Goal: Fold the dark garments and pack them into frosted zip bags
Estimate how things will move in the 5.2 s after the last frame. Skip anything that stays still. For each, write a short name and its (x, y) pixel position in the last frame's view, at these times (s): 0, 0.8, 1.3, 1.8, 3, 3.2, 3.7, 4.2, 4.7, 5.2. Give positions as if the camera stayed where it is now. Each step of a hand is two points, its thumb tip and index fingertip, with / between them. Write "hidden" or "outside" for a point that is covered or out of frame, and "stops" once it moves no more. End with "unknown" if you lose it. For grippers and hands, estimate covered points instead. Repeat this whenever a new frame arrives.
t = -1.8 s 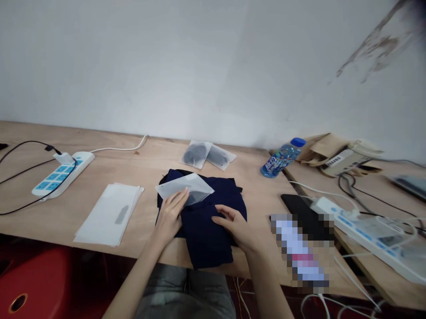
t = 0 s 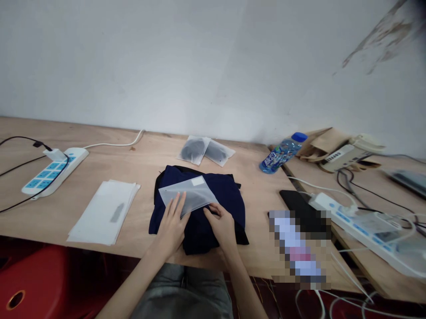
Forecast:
navy garment: (198, 229) (197, 229) (197, 222) (199, 222) (192, 212) (195, 213) (198, 211) (192, 202) stops
left hand: (176, 220)/(195, 208) (179, 222)/(197, 210) (179, 220)/(196, 208) (180, 219)/(197, 206) (176, 211)/(192, 199) (177, 213)/(194, 200) (180, 218)/(199, 208) (188, 214)/(191, 198) (176, 215)/(186, 216) (183, 219)/(185, 224)
right hand: (204, 208)/(206, 203) (205, 215)/(212, 212) (205, 216)/(213, 213) (208, 212)/(211, 211) (202, 222)/(193, 205) (209, 223)/(203, 209) (211, 208)/(206, 200) (211, 210)/(202, 201) (212, 207)/(209, 210) (210, 201)/(211, 200)

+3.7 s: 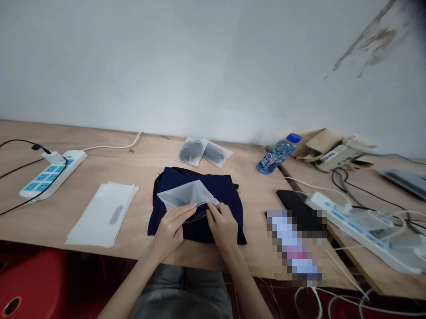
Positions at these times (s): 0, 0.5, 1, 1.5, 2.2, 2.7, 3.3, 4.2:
navy garment: (197, 212) (191, 203) (191, 204) (189, 203) (189, 211) stops
frosted zip bag: (188, 195) (187, 196) (187, 199) (186, 200) (187, 211) stops
left hand: (179, 218)/(198, 208) (187, 215)/(191, 199) (176, 216)/(185, 217) (182, 220)/(184, 225) (214, 195)/(217, 198) (214, 196)/(217, 200) (216, 196)/(218, 199) (219, 195)/(222, 199)
right hand: (210, 209)/(205, 201) (210, 210)/(201, 201) (211, 208)/(208, 211) (210, 202)/(210, 201) (212, 200)/(216, 201) (212, 203)/(214, 202) (206, 210)/(209, 205) (199, 217)/(202, 211)

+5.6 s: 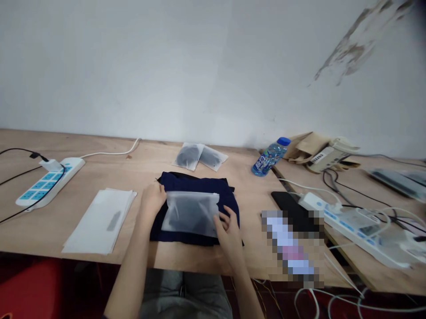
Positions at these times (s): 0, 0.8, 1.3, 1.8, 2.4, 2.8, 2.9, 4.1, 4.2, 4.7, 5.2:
navy garment: (191, 214) (192, 213) (189, 213) (216, 156) hidden hidden hidden hidden hidden hidden hidden
frosted zip bag: (191, 213) (192, 212) (189, 213) (218, 157) (223, 155) stops
navy garment: (198, 186) (198, 186) (198, 186) (198, 186) (194, 209) (192, 209) (192, 209) (193, 226) (193, 226) (193, 228) (190, 229)
left hand: (164, 186)/(166, 188) (180, 214)/(177, 197) (155, 223)/(153, 207) (156, 222)/(154, 207) (166, 177)/(171, 175) (164, 173)/(168, 171) (164, 173)/(168, 171) (182, 231)/(185, 215) (190, 237)/(195, 219) (194, 253)/(207, 247) (189, 212)/(188, 209)
right hand: (219, 213)/(224, 205) (204, 209)/(210, 199) (212, 199)/(214, 205) (232, 163)/(224, 166) (227, 184)/(221, 181) (222, 183)/(219, 182) (222, 182)/(219, 183) (233, 214)/(229, 207) (235, 212)/(231, 208) (237, 209)/(236, 211) (213, 203)/(207, 205)

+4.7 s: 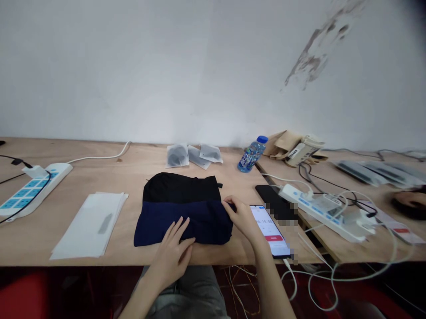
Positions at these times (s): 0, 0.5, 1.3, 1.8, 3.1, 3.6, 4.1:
navy garment: (184, 222) (181, 223) (173, 221) (161, 218) (165, 219) stops
frosted zip bag: (91, 225) (91, 225) (91, 225) (91, 225) (91, 225) (92, 218) (95, 214)
left hand: (186, 245)/(198, 239) (180, 207)/(179, 205) (200, 208)/(196, 212) (148, 207)/(144, 213) (136, 213)/(131, 212) (109, 222)/(108, 222) (98, 226)/(100, 221)
right hand: (224, 201)/(223, 204) (201, 197)/(196, 200) (199, 225)/(202, 226) (169, 248)/(161, 242) (171, 209)/(171, 208) unknown

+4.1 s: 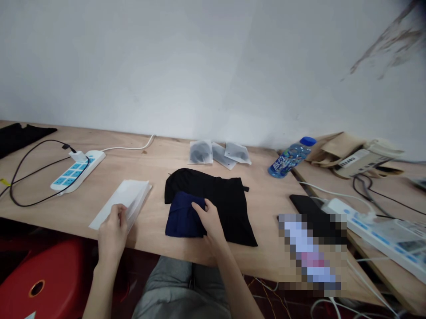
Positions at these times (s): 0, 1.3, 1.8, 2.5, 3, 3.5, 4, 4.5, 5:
navy garment: (186, 215) (213, 226) (211, 230) (215, 225) (215, 222) (215, 223) (208, 219) (206, 212) (206, 211)
frosted zip bag: (123, 201) (206, 189) (206, 189) (210, 192) (209, 193) (209, 193) (203, 193) (204, 194) (201, 197)
left hand: (125, 212)/(126, 207) (194, 211)/(205, 195) (193, 218)/(216, 200) (197, 216)/(212, 208) (190, 221)/(209, 216) (205, 232)/(211, 209) (207, 233)/(207, 201) (195, 216)/(205, 201) (192, 210)/(199, 208)
right hand: (194, 202)/(196, 202) (220, 210)/(217, 207) (214, 209)/(211, 207) (219, 199)/(221, 194) (223, 205)/(219, 205) (230, 233)/(220, 218) (222, 214)/(216, 211) (217, 214)/(212, 206) (221, 211)/(214, 210)

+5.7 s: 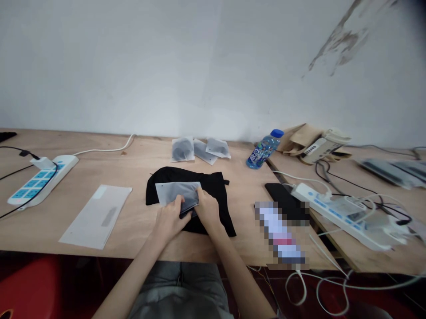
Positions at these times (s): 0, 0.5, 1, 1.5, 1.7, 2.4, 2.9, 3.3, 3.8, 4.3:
frosted zip bag: (179, 194) (179, 194) (179, 196) (179, 195) (178, 195) (178, 194) (184, 196) (182, 203) (179, 203) (186, 198)
left hand: (186, 210)/(184, 203) (178, 209)/(183, 200) (174, 210)/(171, 193) (169, 207)/(176, 200) (168, 205)/(175, 201) (168, 207)/(173, 203) (184, 196)/(191, 195) (208, 198)/(209, 201) (207, 194)/(209, 197) (204, 179)/(206, 182)
right hand: (200, 199)/(196, 193) (198, 205)/(193, 191) (194, 209)/(192, 192) (195, 205)/(186, 193) (197, 205)/(189, 193) (190, 202)/(191, 196) (210, 208)/(210, 211) (209, 197)/(210, 208) (192, 201)/(194, 211) (179, 211)/(182, 223)

